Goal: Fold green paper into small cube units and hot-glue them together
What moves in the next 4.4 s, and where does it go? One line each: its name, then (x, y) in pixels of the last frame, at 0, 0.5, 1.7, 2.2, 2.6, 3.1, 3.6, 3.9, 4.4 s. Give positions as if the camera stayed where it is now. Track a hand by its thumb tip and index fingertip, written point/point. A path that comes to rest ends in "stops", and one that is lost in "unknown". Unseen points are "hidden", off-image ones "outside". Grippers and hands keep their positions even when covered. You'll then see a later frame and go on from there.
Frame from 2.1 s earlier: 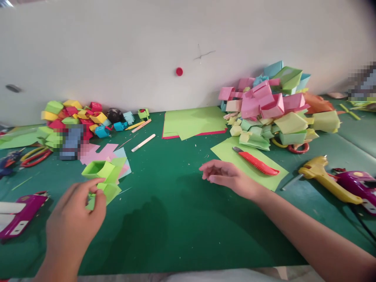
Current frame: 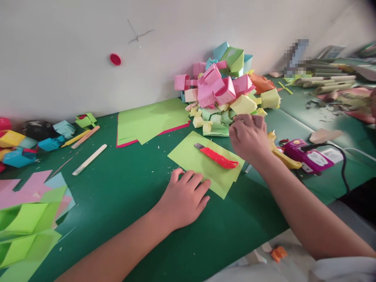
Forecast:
yellow hot glue gun: (281, 154) (269, 147) (269, 150) (266, 153) (264, 153) (264, 153) (265, 154) (259, 154) (258, 148)
left hand: (207, 195)/(209, 183) (202, 192)/(204, 187) (202, 193)/(204, 186) (202, 192)/(204, 187) (202, 192)/(202, 188) (201, 194)/(202, 189) (201, 194)/(202, 189) (200, 194)/(201, 189) (202, 190)/(205, 188)
right hand: (231, 129)/(227, 128) (280, 159)/(281, 149) (278, 160)/(278, 149) (262, 167)/(260, 162) (260, 168)/(261, 167) (260, 168)/(262, 169) (258, 169)/(267, 171) (259, 169)/(270, 165) (260, 168)/(278, 166)

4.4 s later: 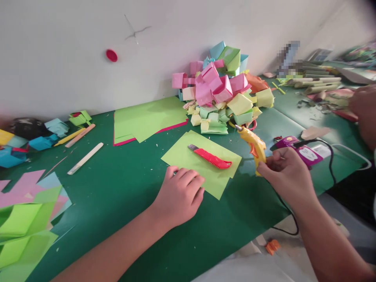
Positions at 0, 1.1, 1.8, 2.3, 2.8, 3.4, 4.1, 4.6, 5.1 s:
yellow hot glue gun: (254, 144) (263, 147) (270, 156) (269, 156) (270, 163) stops
red utility knife: (210, 157) (210, 157) (210, 157) (210, 157) (202, 163) (169, 172) (194, 156) (177, 170) (177, 170)
light green paper sheet: (199, 164) (199, 164) (199, 164) (199, 164) (193, 175) (160, 207) (142, 210) (128, 178) (157, 209)
left hand: (201, 185)/(204, 184) (198, 142)/(201, 143) (214, 132)/(211, 135) (199, 143)/(205, 142) (187, 194)/(193, 179) (154, 199)/(152, 179) (130, 195)/(131, 174) (120, 202)/(119, 170) (135, 201)/(133, 172)
right hand: (256, 163)/(273, 161) (263, 171)/(285, 170) (271, 172)/(289, 175) (272, 173)/(280, 179) (207, 167)/(205, 154) (178, 174)/(172, 167) (199, 158)/(196, 147) (183, 176)/(176, 166) unknown

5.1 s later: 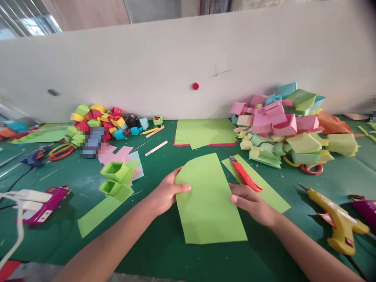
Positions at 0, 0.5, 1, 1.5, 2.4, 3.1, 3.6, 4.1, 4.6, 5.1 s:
light green paper sheet: (207, 199) (201, 193) (202, 195) (203, 200) (208, 205) (207, 206) (208, 206) (208, 205) (206, 202) (208, 191)
left hand: (193, 186)/(189, 166) (189, 179)/(190, 174) (182, 180)/(198, 183) (191, 191)/(197, 187) (199, 217)/(209, 192) unknown

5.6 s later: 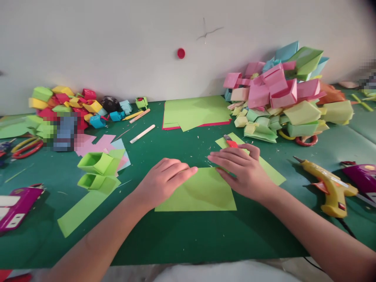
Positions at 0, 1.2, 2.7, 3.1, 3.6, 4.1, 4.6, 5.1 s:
light green paper sheet: (198, 190) (201, 176) (201, 176) (201, 176) (201, 176) (201, 176) (195, 176) (195, 177)
left hand: (180, 175)/(197, 170) (195, 195)/(199, 162) (184, 182)/(197, 173) (185, 183)/(197, 174) (187, 184)/(197, 173) (186, 185)/(196, 174) (187, 185)/(197, 172) (167, 189)/(173, 169)
right hand: (221, 167)/(210, 159) (223, 175)/(206, 176) (221, 181)/(208, 181) (221, 180)/(208, 181) (221, 181)/(208, 181) (219, 182)/(208, 181) (202, 197)/(195, 169) (220, 183)/(218, 160)

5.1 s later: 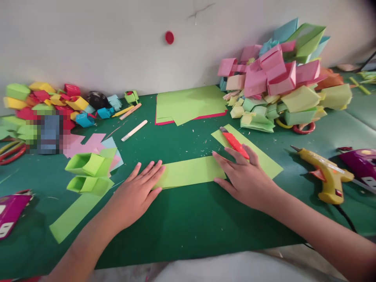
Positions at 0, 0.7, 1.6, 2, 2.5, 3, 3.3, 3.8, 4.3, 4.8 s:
light green paper sheet: (191, 172) (193, 181) (196, 170) (197, 171) (197, 171) (198, 171) (198, 172) (195, 171) (191, 172) (210, 189)
left hand: (162, 187)/(168, 166) (178, 192)/(179, 185) (188, 176)/(194, 165) (185, 178)/(195, 169) (190, 181)/(195, 170) (190, 184)/(195, 170) (195, 192)/(197, 170) (185, 200)/(188, 171) (167, 184)/(173, 174) (187, 169)/(194, 151)
right hand: (217, 177)/(213, 154) (210, 172)/(207, 160) (214, 171)/(197, 164) (210, 176)/(196, 164) (216, 179)/(197, 166) (217, 180)/(196, 165) (217, 181)/(196, 165) (204, 192)/(199, 162) (213, 190)/(209, 171) (200, 178)/(200, 178)

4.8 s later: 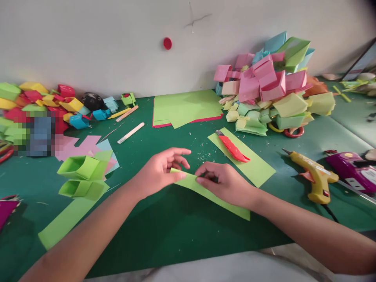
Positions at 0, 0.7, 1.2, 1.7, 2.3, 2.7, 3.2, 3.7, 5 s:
light green paper sheet: (207, 192) (202, 212) (200, 207) (199, 206) (199, 207) (199, 206) (187, 207) (204, 209) (205, 209)
left hand: (185, 173)/(191, 155) (197, 165)/(196, 171) (194, 163)/(197, 163) (195, 164)/(194, 167) (195, 166)/(195, 168) (193, 168)/(196, 169) (194, 162)/(195, 164) (195, 165)/(194, 168) (197, 180)/(195, 176)
right hand: (197, 181)/(197, 181) (200, 166)/(202, 169) (203, 162)/(202, 164) (204, 161)/(204, 166) (207, 163)/(204, 167) (206, 165)/(203, 167) (200, 164)/(200, 163) (204, 163)/(203, 169) (200, 169)/(201, 165)

